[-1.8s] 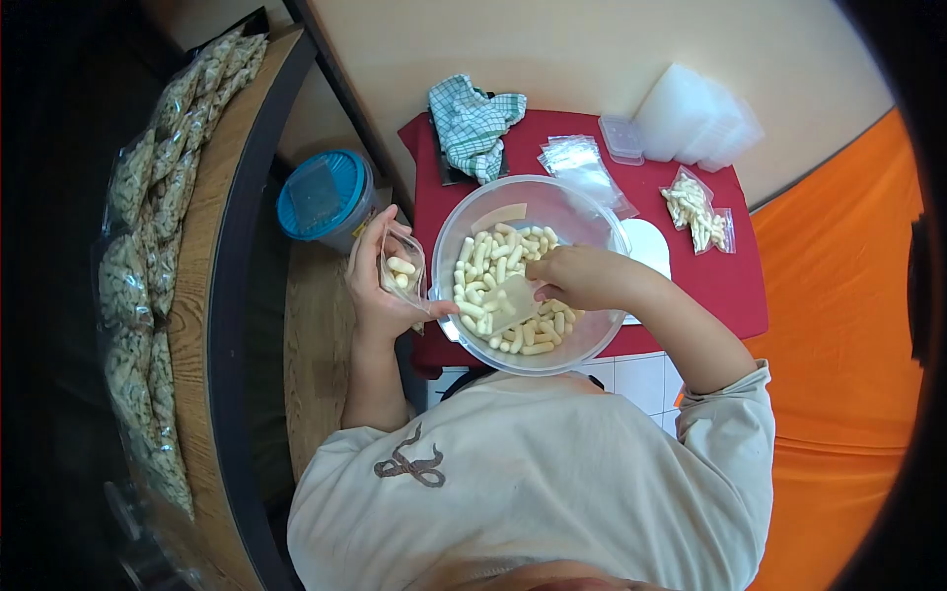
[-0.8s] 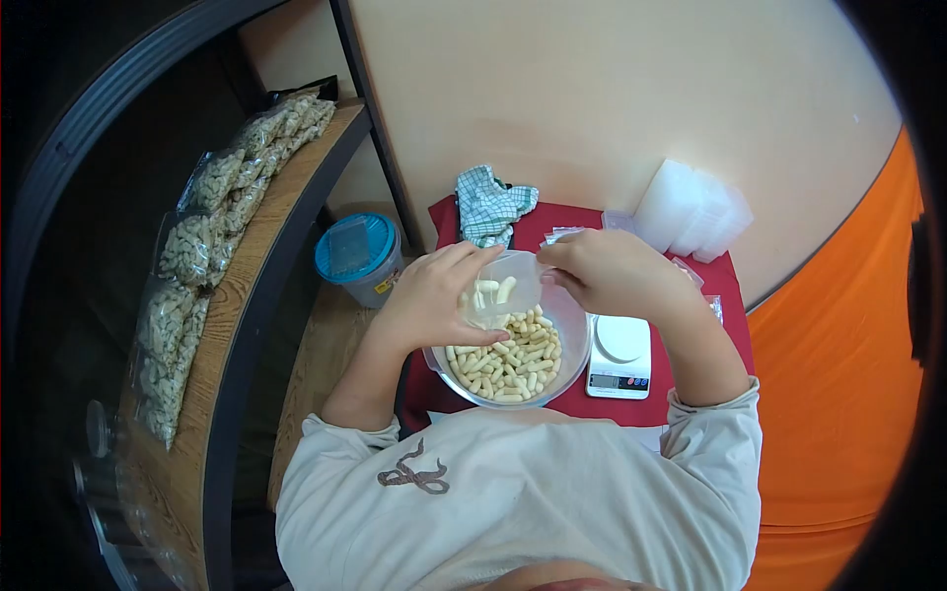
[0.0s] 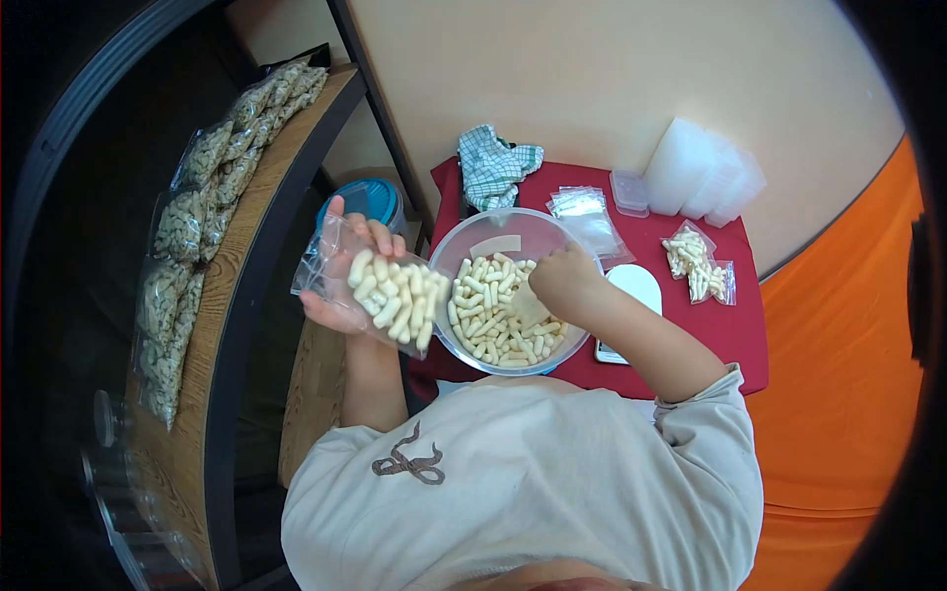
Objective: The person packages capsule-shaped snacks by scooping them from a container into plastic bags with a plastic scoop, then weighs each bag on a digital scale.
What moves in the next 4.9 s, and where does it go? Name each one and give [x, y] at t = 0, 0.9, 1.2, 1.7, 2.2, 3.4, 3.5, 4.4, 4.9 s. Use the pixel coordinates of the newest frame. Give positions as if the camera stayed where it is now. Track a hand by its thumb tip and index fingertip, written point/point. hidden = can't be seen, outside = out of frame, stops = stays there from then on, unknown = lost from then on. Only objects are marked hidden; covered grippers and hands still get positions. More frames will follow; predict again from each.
translucent plastic scoop: [530, 303] [548, 218] [556, 201] [643, 202] [757, 320] [736, 317] [736, 320] [672, 296] [682, 294]
clear zip bag of snacks: [382, 291] [465, 239] [510, 235] [541, 250] [684, 296] [663, 289] [668, 289] [674, 292] [657, 286]
left hand: [292, 306]/[336, 193] [509, 258]/[456, 168] [540, 261]/[508, 166] [584, 280]/[540, 170] [696, 320]/[695, 259] [660, 313]/[645, 246] [667, 313]/[654, 246] [670, 309]/[675, 274] [662, 310]/[662, 257]
right hand: [554, 294]/[551, 292] [617, 216]/[601, 208] [642, 190]/[621, 180] [709, 222]/[697, 213] [786, 339]/[782, 327] [770, 327]/[766, 316] [769, 330]/[765, 319] [702, 315]/[703, 305] [712, 317]/[711, 307]

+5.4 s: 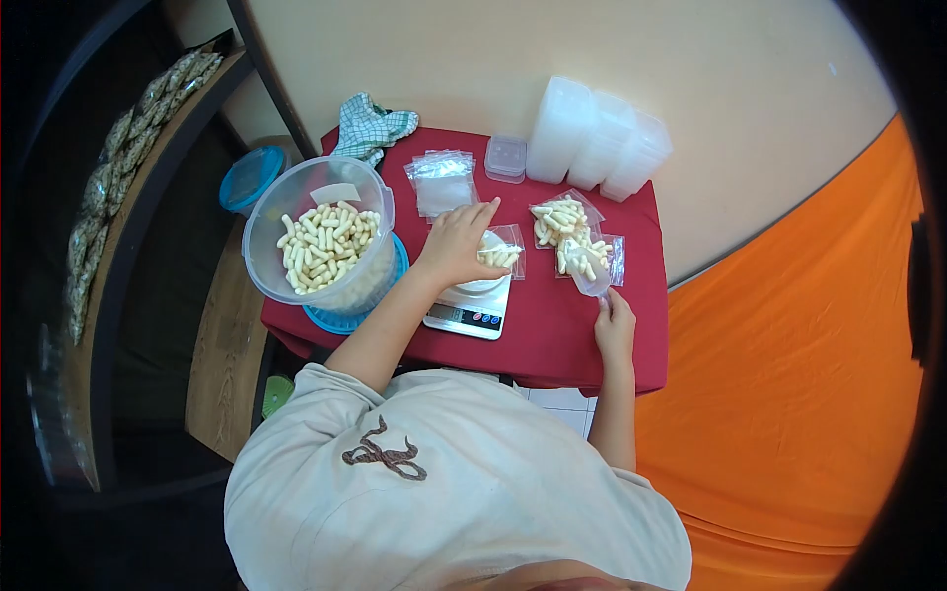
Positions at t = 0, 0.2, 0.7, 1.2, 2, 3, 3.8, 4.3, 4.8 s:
translucent plastic scoop: [587, 270] [588, 269] [369, 210] [334, 241] stops
clear zip bag of snacks: [497, 254] [497, 254] [491, 255] [485, 257] [509, 247] [532, 285] [471, 327] [392, 385] [384, 411]
left hand: [503, 270]/[495, 200] [503, 269]/[495, 198] [501, 268]/[492, 221] [472, 298]/[465, 228] [488, 239]/[509, 221] [558, 255]/[557, 249] [476, 318]/[481, 305] [368, 379]/[376, 372] [356, 409]/[367, 402]
right hand: [603, 299]/[607, 288] [605, 298]/[608, 288] [407, 233]/[420, 214] [534, 259]/[559, 242] [546, 250]/[549, 232] [600, 278]/[660, 270] [522, 327]/[587, 297] [389, 397]/[416, 358] [369, 426]/[389, 397]

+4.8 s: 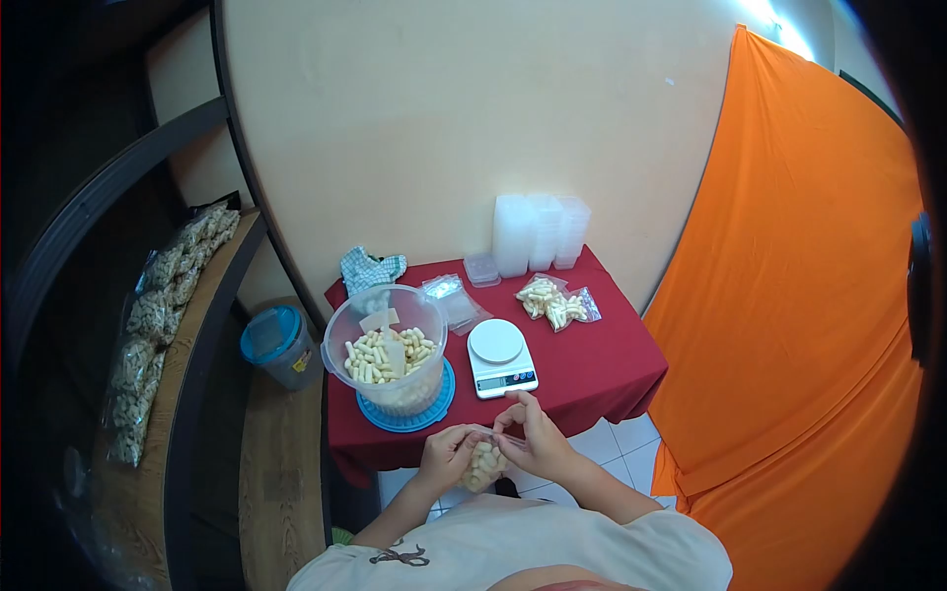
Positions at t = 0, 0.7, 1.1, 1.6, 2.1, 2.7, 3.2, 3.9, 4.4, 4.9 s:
clear zip bag of snacks: [482, 461] [479, 447] [530, 293] [540, 267] stops
clear zip bag: hidden hidden hidden [457, 291] [493, 307] [555, 303] [564, 292] [563, 299] [535, 294] [291, 329]
left hand: [480, 435]/[483, 431] [475, 418]/[474, 397] [513, 357]/[510, 332] [516, 337]/[516, 321] [476, 299]/[492, 296] [545, 313]/[547, 311] [585, 321]/[553, 260] [577, 320]/[562, 265] [547, 310]/[534, 269] [315, 335]/[267, 304]
right hand: [497, 438]/[508, 400] [484, 414]/[491, 381] [566, 265]/[579, 248] [473, 303]/[466, 294] [512, 317]/[507, 312] [583, 285]/[580, 279] [576, 299]/[574, 297] [574, 305]/[572, 290] [541, 312]/[538, 281] [383, 336]/[382, 326]

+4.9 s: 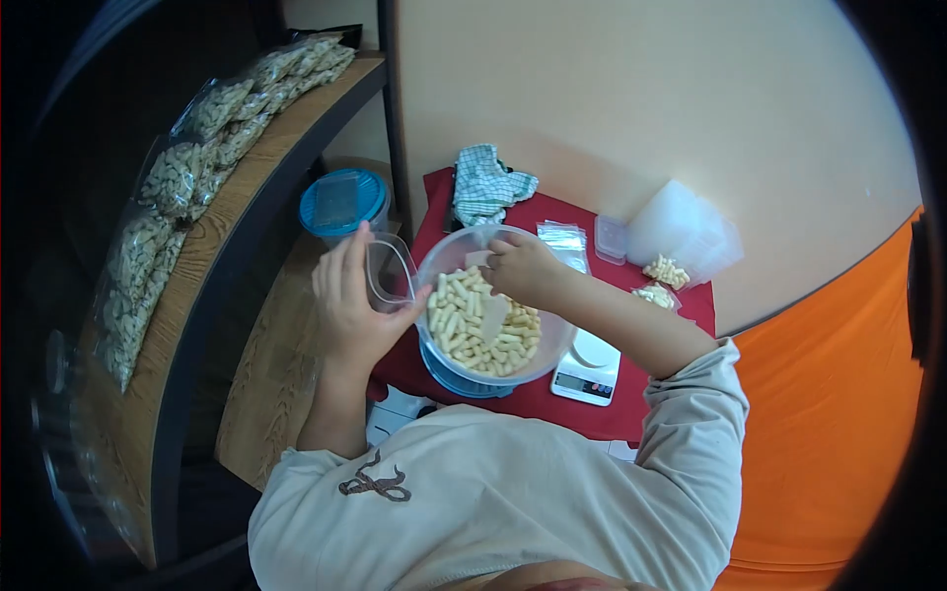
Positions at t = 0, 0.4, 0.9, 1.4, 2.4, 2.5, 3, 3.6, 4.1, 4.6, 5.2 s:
translucent plastic scoop: [494, 312] [490, 282] [481, 300] [477, 300] [496, 247] [515, 218] [484, 284] [484, 287] [519, 282] [518, 262] [580, 278]
clear zip bag: [388, 272] [374, 279] [408, 272] [407, 269] [484, 262] [459, 240] [432, 268] [439, 256] [431, 252] [504, 274] [515, 269]
left hand: [419, 286]/[362, 224] [418, 302]/[355, 239] [429, 286]/[392, 230] [430, 288]/[394, 224] [511, 278]/[491, 197] [485, 259]/[454, 188] [452, 280]/[411, 225] [452, 277]/[419, 217] [454, 268]/[418, 195] [523, 299]/[515, 225] [545, 299]/[543, 224]
right hand: [492, 292]/[496, 276] [503, 282]/[518, 275] [485, 311]/[505, 316] [479, 298]/[492, 315] [536, 232]/[552, 229] [561, 214]/[578, 213] [520, 299]/[525, 298] [486, 315]/[499, 326] [543, 274]/[548, 283] [535, 241]/[559, 248] [596, 230]/[581, 221]

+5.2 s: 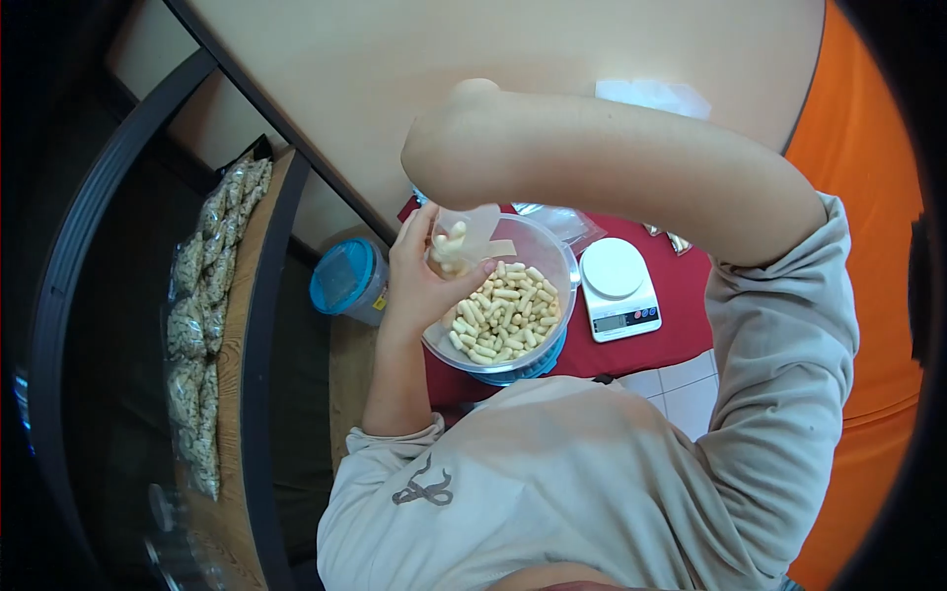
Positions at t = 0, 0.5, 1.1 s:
translucent plastic scoop: [463, 232] [507, 201] [529, 313]
clear zip bag: [447, 254] [404, 257] [448, 279]
left hand: [490, 265]/[450, 202] [375, 234]/[355, 202] [404, 288]/[430, 196]
right hand: [472, 181]/[462, 181] [524, 165]/[509, 158] [490, 271]/[471, 222]

